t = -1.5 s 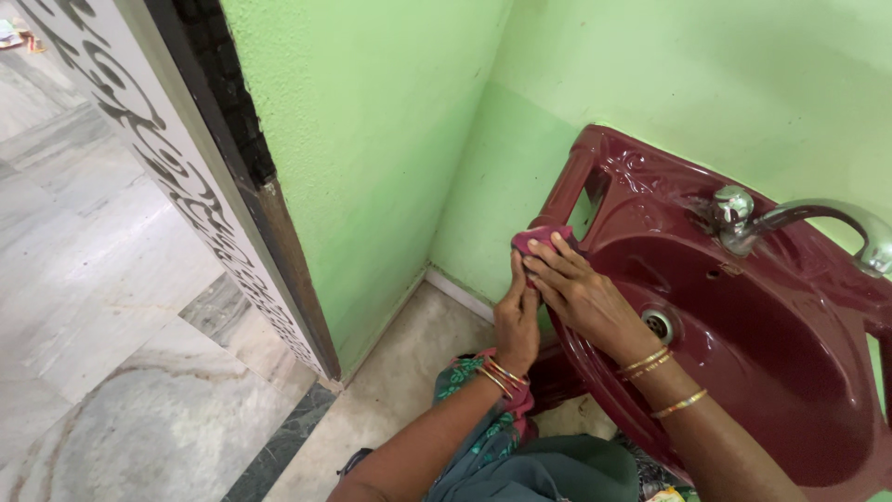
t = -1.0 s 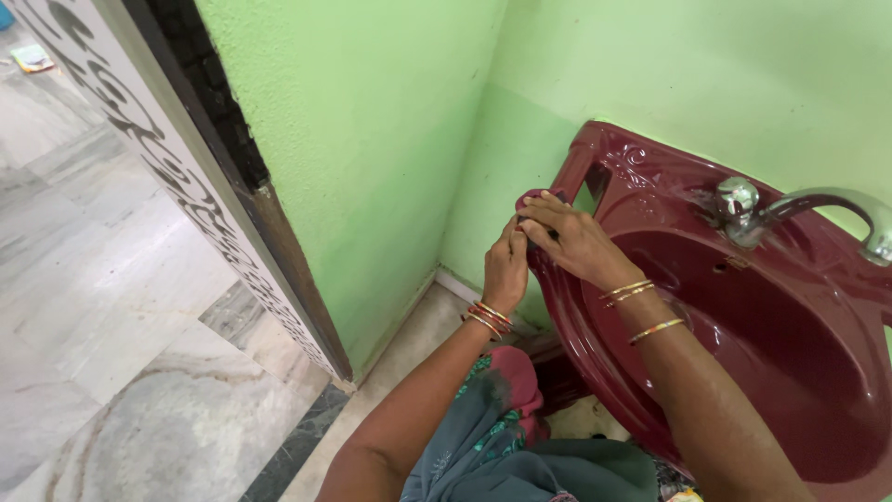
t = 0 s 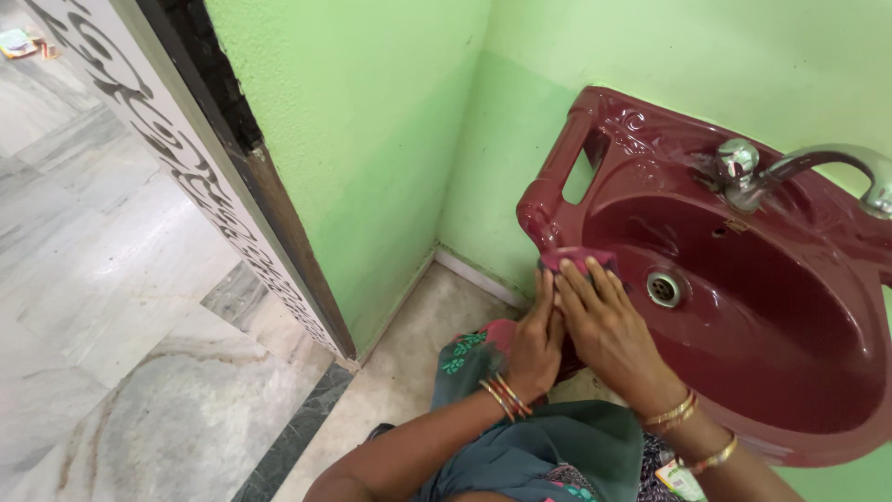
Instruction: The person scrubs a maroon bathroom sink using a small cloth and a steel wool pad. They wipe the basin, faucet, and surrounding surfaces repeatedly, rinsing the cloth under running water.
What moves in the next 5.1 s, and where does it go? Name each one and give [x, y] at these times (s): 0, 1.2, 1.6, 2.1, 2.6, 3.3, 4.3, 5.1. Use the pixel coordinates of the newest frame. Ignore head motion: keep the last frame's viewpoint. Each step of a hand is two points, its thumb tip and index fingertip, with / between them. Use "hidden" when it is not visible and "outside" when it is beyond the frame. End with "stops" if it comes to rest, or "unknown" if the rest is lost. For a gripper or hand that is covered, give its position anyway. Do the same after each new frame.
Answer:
small pink and dark grey cloth: [577, 268] [599, 309] [566, 252] [556, 238] [597, 318] [593, 287] [674, 382] [615, 333]
left hand: [559, 310]/[544, 269] [567, 349]/[577, 324] [536, 283]/[557, 283] [524, 261]/[542, 251] [554, 338]/[583, 338] [540, 398]/[551, 383] [457, 409]/[462, 413] [564, 353]/[591, 332]
right hand: [570, 315]/[561, 277] [585, 357]/[566, 312] [548, 295]/[538, 258] [533, 279]/[528, 249] [581, 363]/[565, 321] [568, 326]/[556, 287] [650, 408]/[637, 376] [592, 365]/[585, 331]

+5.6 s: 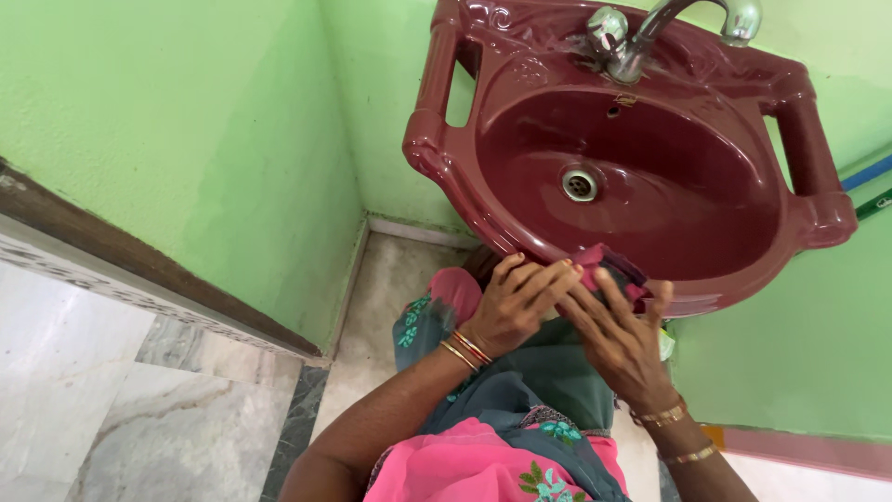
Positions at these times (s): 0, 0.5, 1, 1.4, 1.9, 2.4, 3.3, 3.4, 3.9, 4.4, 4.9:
small pink and dark grey cloth: [608, 276] [605, 274] [517, 239] [558, 270] [673, 299] [602, 288] [607, 301] [631, 307] [712, 302] [676, 298] [702, 281]
left hand: [547, 291]/[572, 268] [557, 299]/[581, 275] [479, 269]/[501, 240] [516, 298]/[538, 274] [626, 332]/[657, 309] [555, 320]/[579, 295] [560, 330]/[585, 307] [585, 339]/[611, 314] [680, 351]/[697, 321] [639, 342]/[662, 308] [668, 323]/[687, 277]
right hand: [581, 316]/[566, 290] [583, 313]/[591, 288] [510, 280]/[509, 247] [556, 315]/[546, 283] [650, 330]/[657, 321] [588, 320]/[590, 306] [594, 337]/[597, 316] [613, 340]/[620, 325] [686, 340]/[710, 323] [656, 343]/[663, 321] [688, 313]/[697, 279]

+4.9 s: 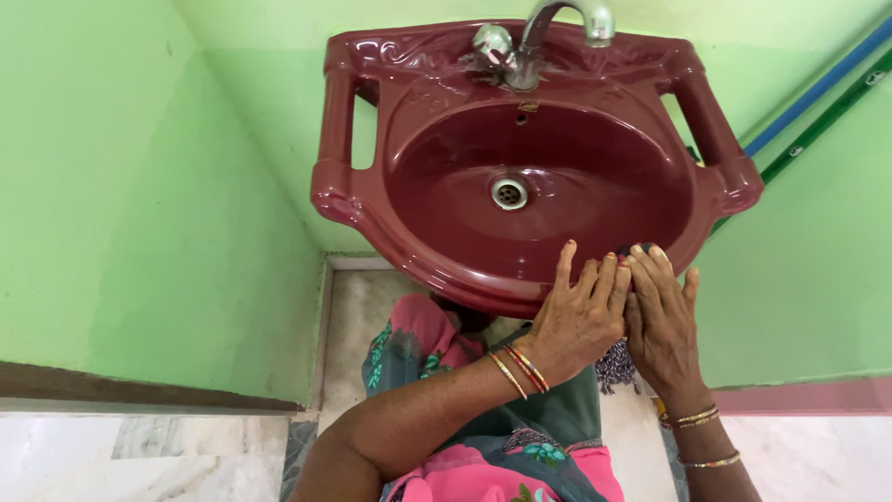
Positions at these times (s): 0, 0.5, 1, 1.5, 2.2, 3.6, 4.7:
small pink and dark grey cloth: [634, 261] [529, 275] [501, 269] [511, 273] [341, 215] [333, 183] [344, 190]
left hand: [611, 308]/[619, 260] [516, 319]/[522, 264] [491, 315]/[493, 263] [493, 316]/[500, 268] [349, 272]/[343, 221] [334, 237]/[320, 191] [345, 231]/[334, 188]
right hand: [629, 294]/[630, 259] [526, 307]/[535, 262] [508, 317]/[508, 264] [522, 315]/[511, 267] [363, 267]/[344, 217] [356, 237]/[329, 192] [368, 231]/[348, 187]

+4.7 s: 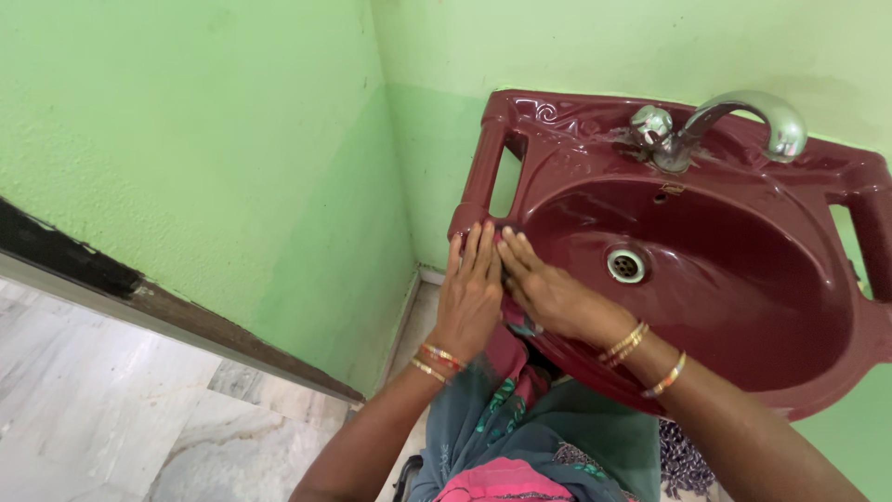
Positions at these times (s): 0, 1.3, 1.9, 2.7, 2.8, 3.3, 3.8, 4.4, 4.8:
small pink and dark grey cloth: [502, 241] [534, 192] [532, 192] [536, 180] [535, 178] [525, 147] [531, 142] [516, 124] [519, 116]
left hand: [492, 279]/[494, 238] [533, 235]/[529, 198] [530, 239]/[528, 205] [533, 224]/[532, 196] [532, 221]/[532, 188] [533, 177]/[526, 151] [537, 169]/[531, 141] [531, 164]/[519, 133] [526, 151]/[517, 134]
right hand: [514, 284]/[505, 239] [544, 233]/[535, 194] [548, 236]/[533, 198] [543, 213]/[536, 184] [542, 213]/[534, 184] [537, 167]/[531, 143] [543, 167]/[537, 140] [535, 146]/[521, 123] [527, 146]/[516, 120]

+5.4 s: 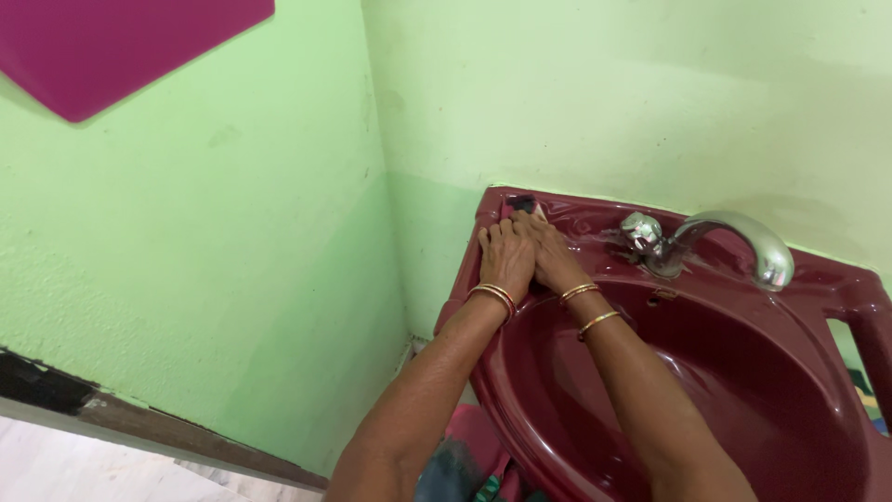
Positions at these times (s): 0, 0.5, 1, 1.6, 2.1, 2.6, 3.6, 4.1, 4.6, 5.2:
small pink and dark grey cloth: [521, 212] [549, 200] [518, 183] [504, 186] [491, 188] [535, 206] [576, 209] [577, 205] [598, 229] [583, 236]
left hand: [521, 241]/[515, 222] [524, 234]/[512, 216] [526, 244]/[515, 210] [540, 215]/[534, 184] [514, 219]/[514, 182] [541, 227]/[532, 210] [556, 229]/[545, 210] [560, 233]/[551, 208] [571, 242]/[573, 219] [561, 233]/[566, 212]
right hand: [520, 246]/[514, 217] [524, 228]/[540, 192] [508, 223]/[510, 184] [472, 219]/[471, 200] [494, 224]/[486, 190] [531, 244]/[531, 208] [560, 243]/[564, 209] [561, 229]/[572, 196] [571, 247]/[598, 218] [562, 258]/[572, 233]

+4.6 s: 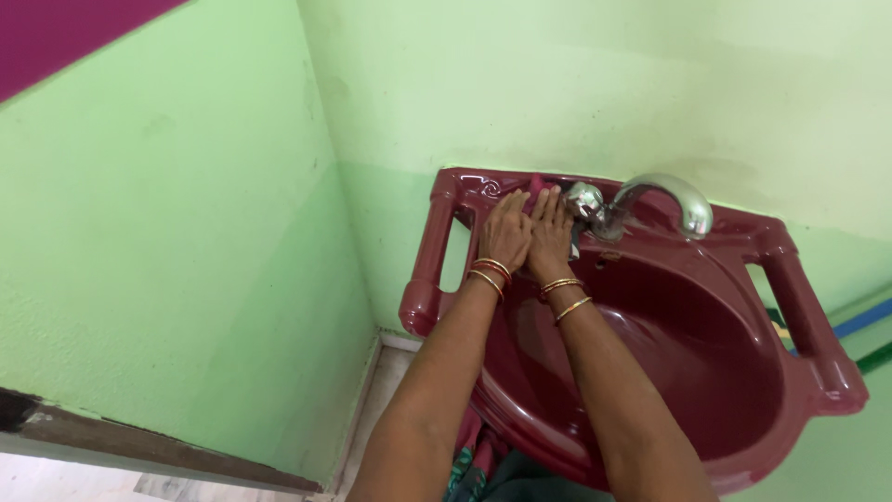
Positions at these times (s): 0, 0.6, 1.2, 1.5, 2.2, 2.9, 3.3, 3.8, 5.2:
small pink and dark grey cloth: [546, 199] [533, 207] [543, 238] [537, 233] [531, 217] [533, 220] [541, 219] [555, 227] [642, 241]
left hand: [522, 214]/[522, 192] [512, 206]/[514, 186] [528, 216]/[522, 219] [531, 229]/[514, 227] [532, 232]/[525, 209] [536, 237]/[531, 211] [537, 239]/[532, 218] [555, 246]/[551, 230] [636, 265]/[635, 244]
right hand: [524, 221]/[546, 189] [516, 231]/[523, 206] [548, 229]/[547, 215] [546, 248]/[548, 234] [538, 235]/[540, 209] [543, 239]/[546, 207] [542, 245]/[543, 218] [581, 259]/[571, 227] [647, 271]/[643, 246]

